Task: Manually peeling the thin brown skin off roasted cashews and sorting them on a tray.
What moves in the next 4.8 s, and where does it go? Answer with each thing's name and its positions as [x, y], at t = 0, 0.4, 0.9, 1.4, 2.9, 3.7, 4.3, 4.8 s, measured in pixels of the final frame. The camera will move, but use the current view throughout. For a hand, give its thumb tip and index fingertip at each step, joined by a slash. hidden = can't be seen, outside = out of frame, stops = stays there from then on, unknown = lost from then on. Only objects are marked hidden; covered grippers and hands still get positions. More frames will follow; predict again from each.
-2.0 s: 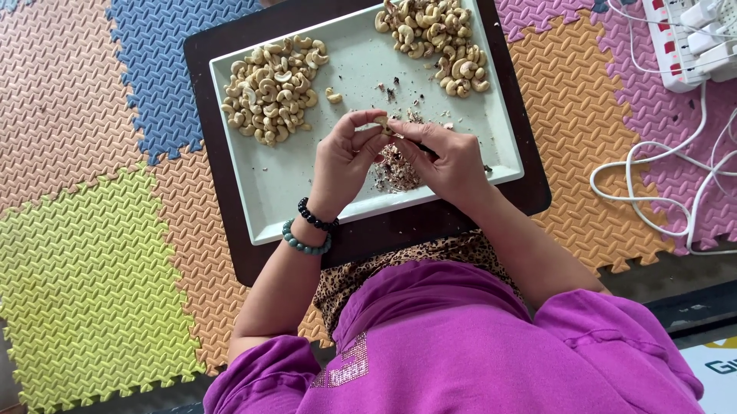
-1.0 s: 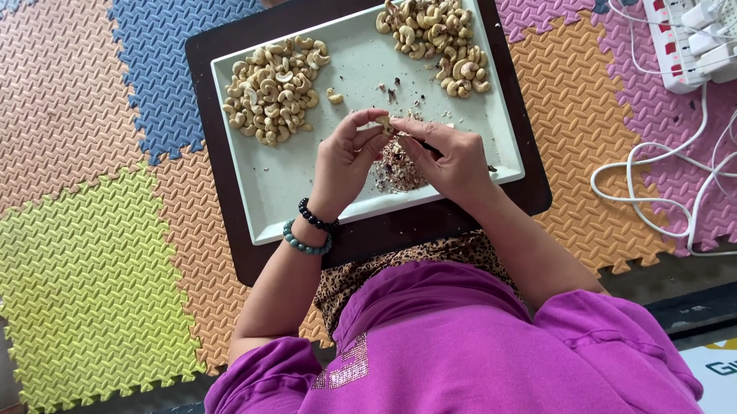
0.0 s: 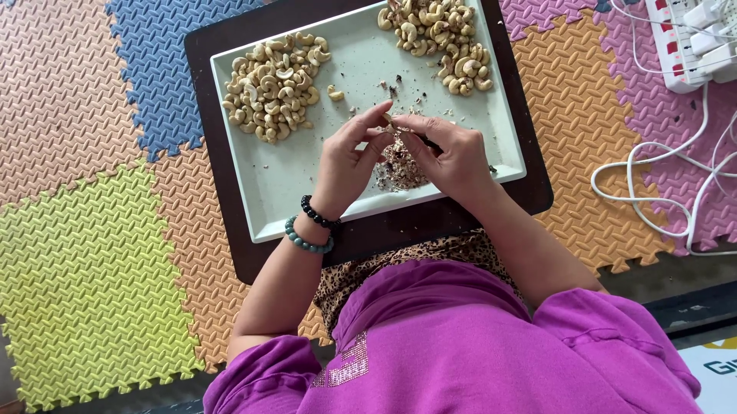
left hand: [390, 133]/[388, 100] [384, 128]/[387, 106] [382, 128]/[381, 117] [382, 126]/[387, 116] [373, 124]/[384, 112] [382, 132]/[380, 110] [389, 141]/[386, 111] [389, 142]/[385, 116]

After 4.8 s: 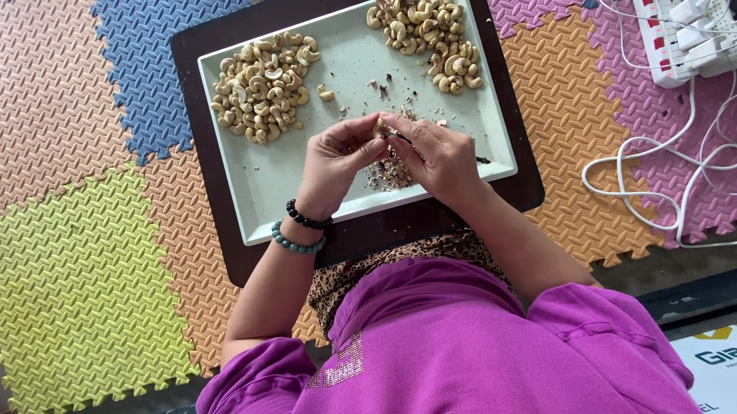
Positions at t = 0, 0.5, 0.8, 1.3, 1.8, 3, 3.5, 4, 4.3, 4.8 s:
roasted cashew: [380, 129] [381, 129] [381, 128] [378, 134] [378, 133] [372, 121] [325, 99] [370, 120] [370, 123] [368, 127]
left hand: [380, 143]/[376, 117] [384, 142]/[377, 121] [384, 142]/[377, 121] [387, 148]/[375, 119] [387, 146]/[377, 120] [364, 132]/[374, 123] [325, 109]/[326, 99] [371, 133]/[370, 121] [373, 136]/[370, 125] [374, 139]/[371, 129]

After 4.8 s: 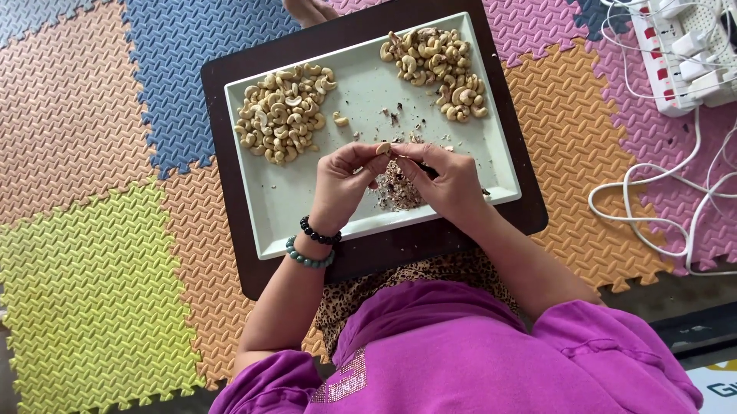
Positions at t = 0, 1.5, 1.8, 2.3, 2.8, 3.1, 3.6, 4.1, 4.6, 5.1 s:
small dark-handled peeling knife: [432, 171] [434, 180] [430, 178] [431, 174] [443, 160] [440, 163] [439, 166] [437, 167] [442, 166] [446, 165]
roasted cashew: [383, 148] [339, 100] stops
roasted cashew: hidden hidden hidden hidden [390, 131] [388, 135] [395, 143] [390, 147] [393, 149] [397, 148]
left hand: [388, 160]/[384, 151] [400, 76]/[413, 66] [410, 79]/[421, 72] [413, 83]/[414, 79] [389, 134]/[389, 122] [384, 142]/[384, 123] [387, 150]/[390, 135] [382, 153]/[387, 138] [388, 152]/[393, 140] [391, 154]/[394, 141]
right hand: [397, 158]/[393, 147] [396, 176]/[387, 161] [398, 176]/[387, 158] [402, 171]/[393, 153] [412, 145]/[409, 131] [407, 150]/[402, 134] [405, 151]/[400, 138] [402, 160]/[396, 148] [409, 156]/[400, 148] [410, 153]/[403, 145]

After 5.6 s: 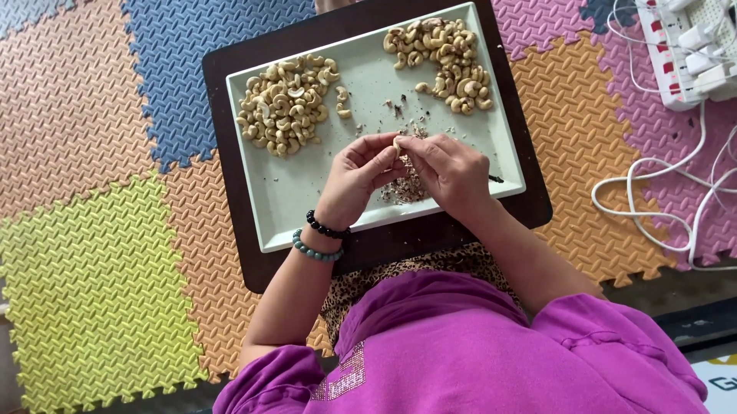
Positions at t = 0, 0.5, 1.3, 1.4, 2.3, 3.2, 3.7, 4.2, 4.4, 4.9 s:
left hand: [390, 150]/[393, 136] [402, 158]/[400, 137] [398, 158]/[396, 136] [399, 159]/[397, 135] [403, 161]/[399, 137] [402, 157]/[396, 134] [399, 157]/[387, 129] [396, 151]/[389, 138] [393, 149]/[386, 132] [389, 145]/[390, 131]

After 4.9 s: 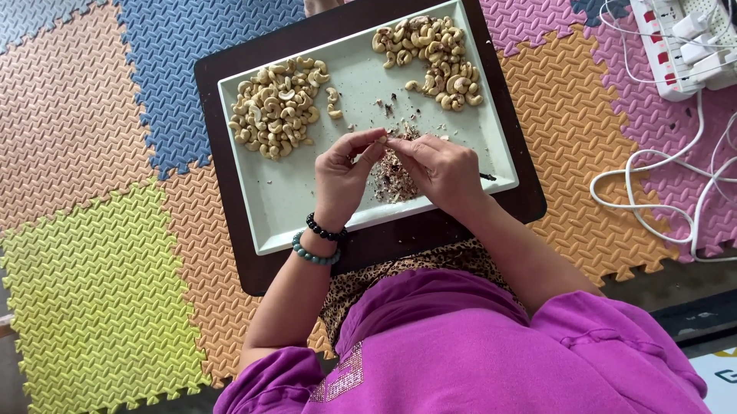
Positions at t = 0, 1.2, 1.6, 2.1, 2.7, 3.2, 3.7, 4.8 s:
left hand: [380, 144]/[380, 130] [384, 147]/[384, 129] [382, 150]/[386, 137] [378, 147]/[381, 132] [393, 157]/[385, 144] [380, 146]/[378, 125] stops

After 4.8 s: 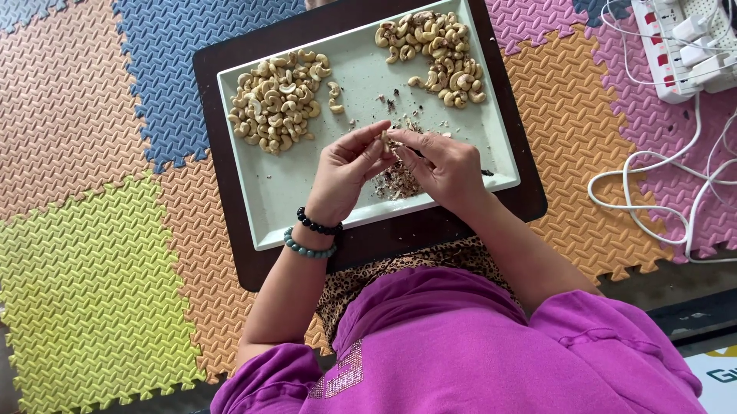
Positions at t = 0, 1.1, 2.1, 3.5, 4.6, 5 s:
small dark-handled peeling knife: [435, 156] [439, 158] [440, 162] [457, 148] [444, 155] [442, 156]
roasted cashew: [416, 80] [416, 80] [416, 80] [405, 85] [392, 136] [394, 137]
left hand: [379, 143]/[383, 124] [371, 139]/[381, 142] [378, 141]/[381, 150] [403, 86]/[409, 70] [388, 147]/[386, 128] [390, 146]/[388, 129]
right hand: [401, 149]/[392, 132] [405, 149]/[397, 137] [405, 148]/[394, 140] [421, 136]/[414, 116] [406, 143]/[396, 129] [403, 146]/[396, 129]

